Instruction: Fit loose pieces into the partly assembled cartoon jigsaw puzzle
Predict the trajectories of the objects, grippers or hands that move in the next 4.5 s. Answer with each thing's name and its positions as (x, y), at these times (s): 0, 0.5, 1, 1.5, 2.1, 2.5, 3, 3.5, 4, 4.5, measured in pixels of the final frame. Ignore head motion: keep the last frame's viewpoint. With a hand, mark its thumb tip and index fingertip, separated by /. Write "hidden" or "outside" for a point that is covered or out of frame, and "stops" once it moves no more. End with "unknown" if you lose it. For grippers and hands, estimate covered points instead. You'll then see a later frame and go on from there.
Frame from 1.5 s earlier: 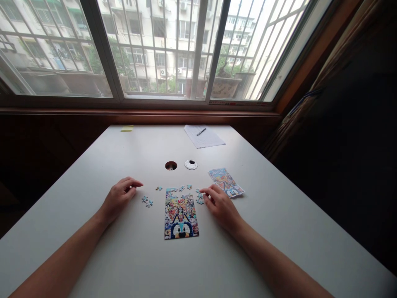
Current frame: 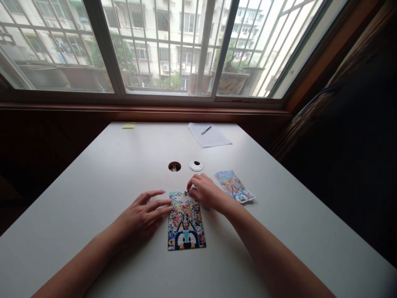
small light blue jigsaw piece: (186, 193) (185, 194) (186, 193) (189, 191) (185, 194) (184, 192) (179, 195) (192, 183) (202, 185) (202, 185)
left hand: (158, 216)/(173, 209) (157, 217)/(172, 210) (158, 216)/(173, 211) (157, 217)/(172, 211) (158, 216)/(172, 211) (157, 217)/(172, 211) (157, 216)/(172, 211) (158, 214)/(171, 209) (154, 208)/(167, 204) (153, 206)/(164, 204)
right hand: (191, 193)/(188, 191) (190, 193)/(186, 192) (190, 192)/(185, 193) (192, 191)/(190, 192) (190, 193)/(188, 193) (186, 191)/(183, 189) (182, 195)/(179, 195) (194, 184)/(193, 183) (206, 185)/(204, 185) (210, 195)/(202, 194)

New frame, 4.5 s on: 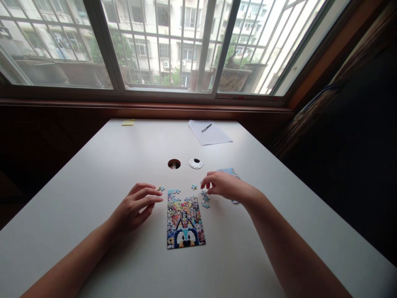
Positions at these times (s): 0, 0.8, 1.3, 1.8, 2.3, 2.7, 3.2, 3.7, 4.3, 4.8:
small blue patterned jigsaw piece: (203, 193) (202, 188) (180, 192) (176, 193) (184, 184) (200, 184) (200, 189) hidden hidden hidden
left hand: (152, 203)/(163, 201) (156, 210)/(170, 205) (155, 213)/(172, 207) (156, 213)/(172, 207) (155, 207)/(169, 203) (135, 190)/(144, 186) (146, 202)/(152, 198) (152, 205)/(152, 204) stops
right hand: (210, 192)/(202, 192) (205, 190)/(201, 189) (182, 191)/(180, 191) (178, 192)/(177, 193) (186, 183)/(185, 184) (202, 183)/(201, 183) (203, 183)/(202, 184) (194, 190)/(193, 191) (190, 194)/(189, 194) (179, 201)/(177, 202)

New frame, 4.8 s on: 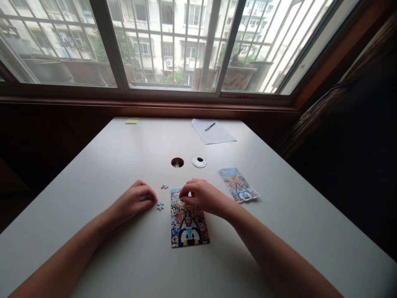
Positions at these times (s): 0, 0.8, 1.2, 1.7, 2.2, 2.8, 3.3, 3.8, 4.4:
small multicolored jigsaw piece: (160, 206) (162, 206) (162, 205) (166, 204) (180, 190) (179, 194) stops
left hand: (155, 200)/(156, 201) (162, 208)/(163, 203) (160, 204)/(160, 202) (163, 201)/(162, 197) (163, 205)/(172, 199) (166, 212)/(178, 200) stops
right hand: (182, 199)/(180, 201) (183, 188)/(181, 190) (180, 192)/(179, 193) (169, 206)/(165, 203) (183, 191)/(182, 188) (184, 195)/(182, 192) (183, 196)/(181, 192) (182, 198)/(177, 195) (184, 199)/(180, 200)

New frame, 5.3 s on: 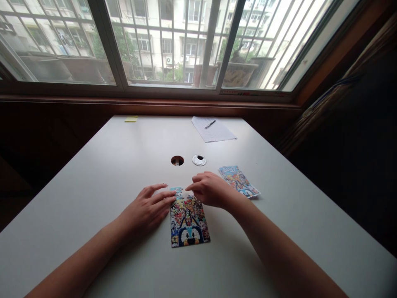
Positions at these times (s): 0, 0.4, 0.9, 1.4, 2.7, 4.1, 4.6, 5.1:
right hand: (196, 190)/(186, 192) (193, 196)/(183, 197) (189, 201)/(179, 199) (188, 201)/(178, 199) (203, 179)/(192, 179) (182, 196)/(178, 191) (182, 196)/(181, 194) (182, 195)/(181, 194)

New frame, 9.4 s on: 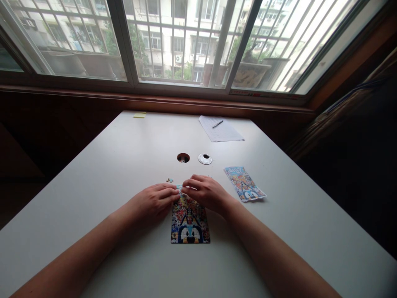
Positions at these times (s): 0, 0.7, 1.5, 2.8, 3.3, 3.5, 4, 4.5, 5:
right hand: (188, 192)/(183, 192) (187, 192)/(183, 193) (194, 184)/(195, 185) (190, 185)/(191, 181) (190, 188)/(186, 185) (188, 195)/(183, 193) (194, 190)/(191, 192) (196, 178)/(193, 174) (192, 183)/(196, 184)

